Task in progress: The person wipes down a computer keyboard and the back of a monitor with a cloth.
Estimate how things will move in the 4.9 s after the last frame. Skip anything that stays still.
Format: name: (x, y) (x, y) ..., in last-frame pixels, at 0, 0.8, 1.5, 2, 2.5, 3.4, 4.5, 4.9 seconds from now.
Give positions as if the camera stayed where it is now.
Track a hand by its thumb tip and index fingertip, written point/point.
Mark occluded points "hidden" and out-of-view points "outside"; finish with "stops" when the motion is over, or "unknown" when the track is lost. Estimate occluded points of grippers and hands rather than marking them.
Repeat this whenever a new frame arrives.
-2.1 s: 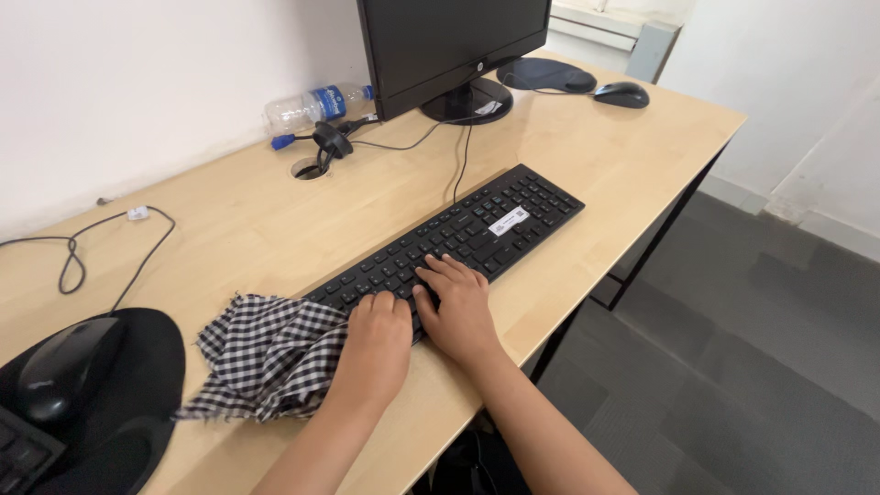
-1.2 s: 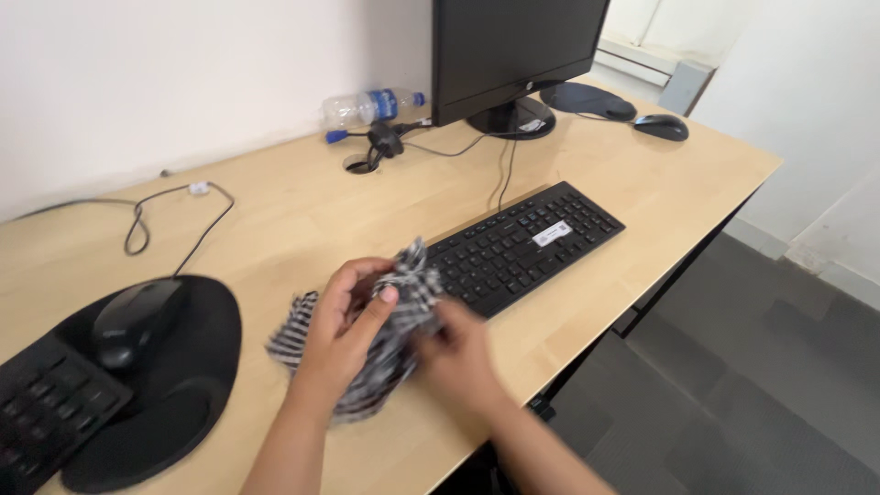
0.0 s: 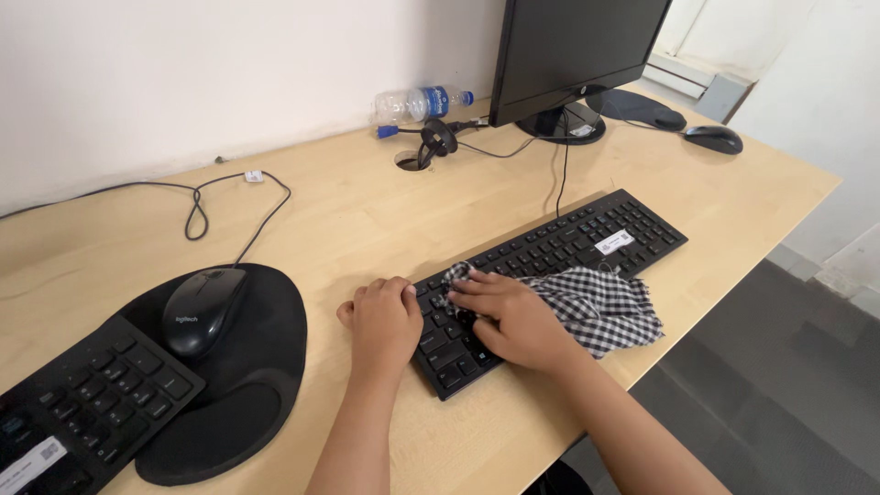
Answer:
black and white checkered cloth: (577, 305) (596, 307) (581, 307) (584, 306) (597, 305) (603, 298) (628, 311) (636, 315)
left hand: (408, 290)/(410, 292) (403, 292)/(404, 294) (451, 302)/(420, 274) stops
right hand: (485, 316)/(459, 295) (502, 302)/(472, 276) (470, 287)/(456, 273) (477, 293)/(458, 285) (492, 288)/(472, 274) (502, 289)/(476, 280) (522, 280)/(493, 272) (529, 275)/(502, 264)

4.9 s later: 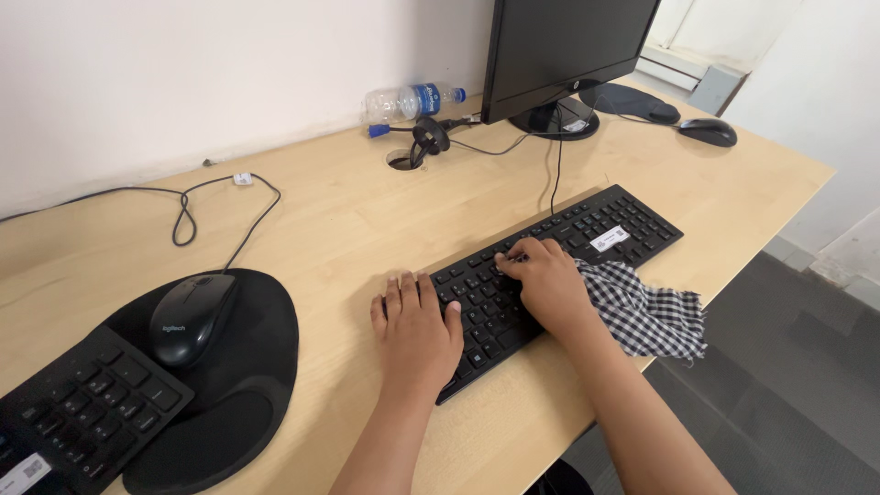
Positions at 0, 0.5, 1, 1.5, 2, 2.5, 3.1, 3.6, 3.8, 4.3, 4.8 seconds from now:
black and white checkered cloth: (635, 311) (642, 315) (647, 319) (656, 316) (664, 310) (673, 304) (679, 288) (681, 292) (680, 294) (675, 295) (666, 304)
right hand: (527, 272)/(499, 262) (538, 261)/(515, 253) (546, 250)/(535, 248) (555, 253)/(534, 246) (582, 258)/(556, 239) (586, 252)/(554, 232) (583, 242)/(566, 237) (596, 261)/(567, 247) (591, 255)/(570, 242) (587, 260)/(576, 232) (579, 266)/(558, 254)

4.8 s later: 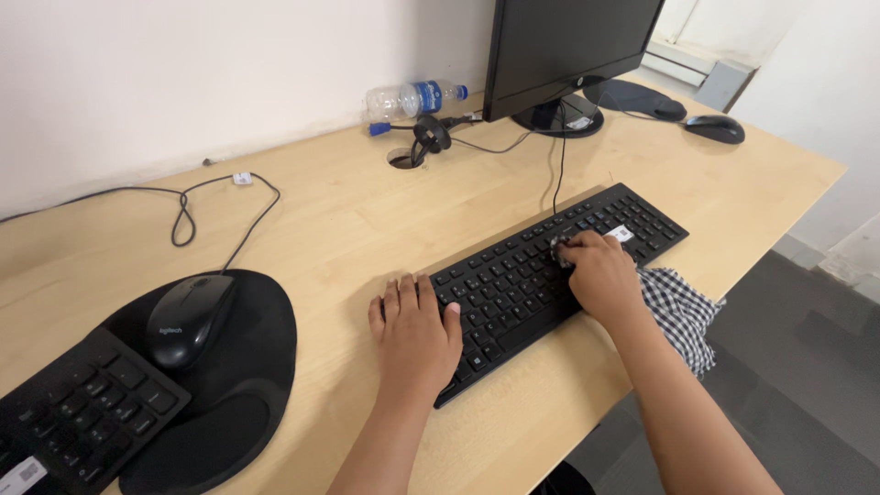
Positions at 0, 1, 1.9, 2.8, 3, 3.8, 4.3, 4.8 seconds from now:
black and white checkered cloth: (671, 308) (678, 279) (682, 266) (667, 273) (666, 272) (668, 272) (660, 274) (669, 270)
right hand: (584, 268)/(562, 256) (558, 263)/(568, 252) (580, 260)/(578, 250) (556, 256)/(550, 246) (560, 265)/(549, 252) stops

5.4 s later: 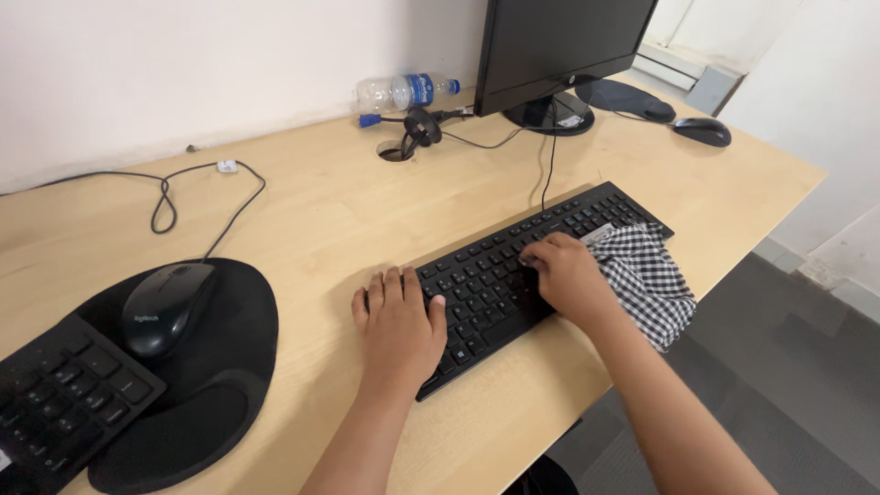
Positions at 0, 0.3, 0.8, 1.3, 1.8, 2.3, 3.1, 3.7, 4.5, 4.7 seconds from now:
black and white checkered cloth: (642, 278) (628, 275) (590, 270) (555, 281) (558, 256) (572, 256) (570, 266) (622, 227) (574, 263) (629, 246)
left hand: (436, 299)/(405, 270) (435, 299)/(405, 269) (434, 298)/(404, 268) (415, 292)/(411, 275) (414, 294)/(410, 272) (411, 296)/(409, 273) stops
right hand: (535, 264)/(523, 257) (522, 270)/(507, 260) (493, 286)/(477, 279) (470, 318)/(445, 308) (507, 308)/(476, 305) (513, 310)/(485, 301) (517, 332)/(487, 304) (614, 279)/(575, 258) (527, 347)/(514, 317) (608, 300)/(578, 275)

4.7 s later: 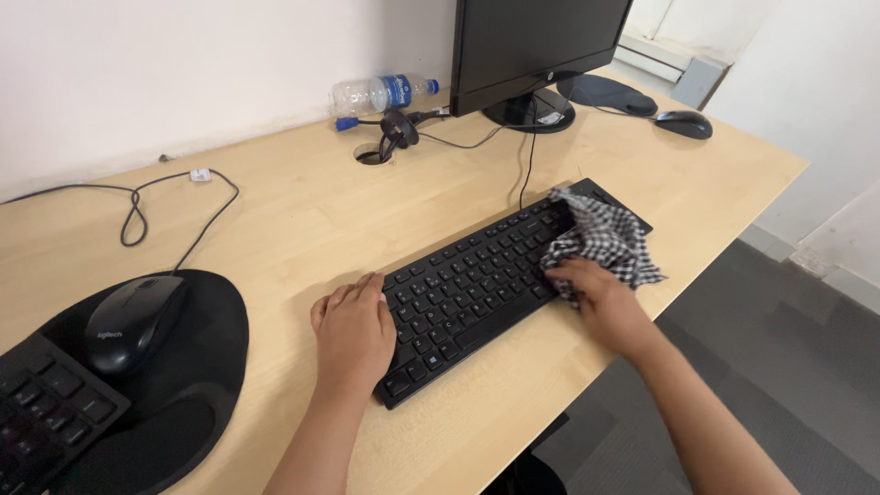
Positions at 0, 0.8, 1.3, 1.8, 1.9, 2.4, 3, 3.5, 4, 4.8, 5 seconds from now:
black and white checkered cloth: (601, 243) (593, 270) (622, 269) (600, 260) (609, 258) (604, 267) (321, 241) (497, 231) (497, 233) (448, 224) (450, 232)
black keyboard with white sticker: (509, 279) (487, 275) (466, 264) stops
left hand: (379, 301)/(380, 278) (426, 360)/(384, 271) (472, 283)/(425, 244) (477, 275)/(434, 246) (474, 274)/(433, 244) (476, 269)/(438, 239) (241, 209)/(175, 191) (536, 273)/(559, 256) (544, 302)/(546, 296) (535, 238)/(514, 217) (530, 265)/(513, 238)
right hand: (582, 298)/(552, 273) (585, 333)/(554, 317) (516, 260)/(520, 232) (510, 285)/(507, 271) (519, 269)/(518, 257) (510, 278)/(507, 263) (567, 252)/(567, 239) (593, 256)/(601, 244) (594, 252)/(603, 243) (597, 258)/(602, 245) (601, 259)/(603, 244)

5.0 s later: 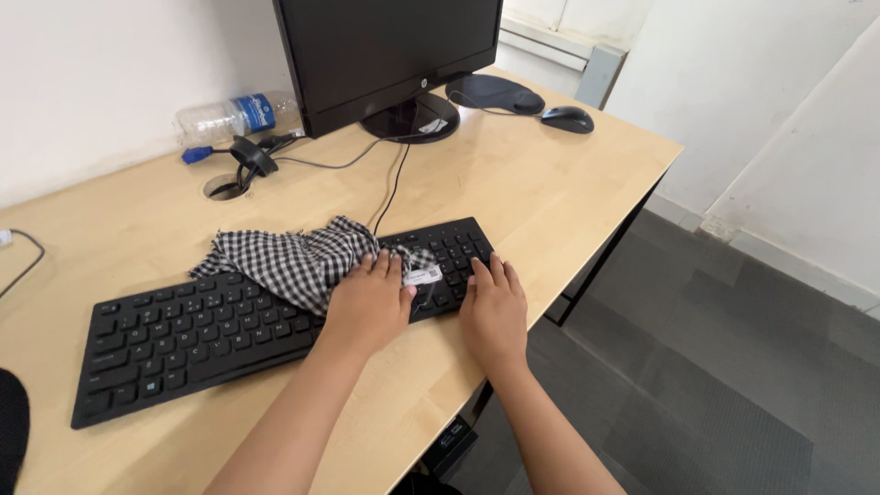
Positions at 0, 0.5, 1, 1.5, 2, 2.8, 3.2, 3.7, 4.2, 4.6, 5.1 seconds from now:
black and white checkered cloth: (314, 264) (342, 257) (344, 258) (346, 269) (372, 259) (370, 263) (350, 270) (345, 261) (333, 259) (330, 250) (328, 248)
left hand: (407, 288)/(391, 259) (459, 288)/(427, 247) (461, 301)/(429, 260) (462, 316)/(434, 275) (480, 310)/(470, 280) (478, 311)/(470, 286) (466, 309)/(444, 276) (463, 295)/(452, 272) (447, 287)/(439, 271) (444, 281)/(437, 259) (450, 263)/(432, 243)
right hand: (474, 276)/(479, 257) (478, 283)/(482, 260) (491, 279)/(488, 262) (498, 276)/(498, 260) (514, 267)/(506, 261) (536, 266)/(514, 261) (528, 267)/(511, 261) (525, 265)/(510, 259) stops

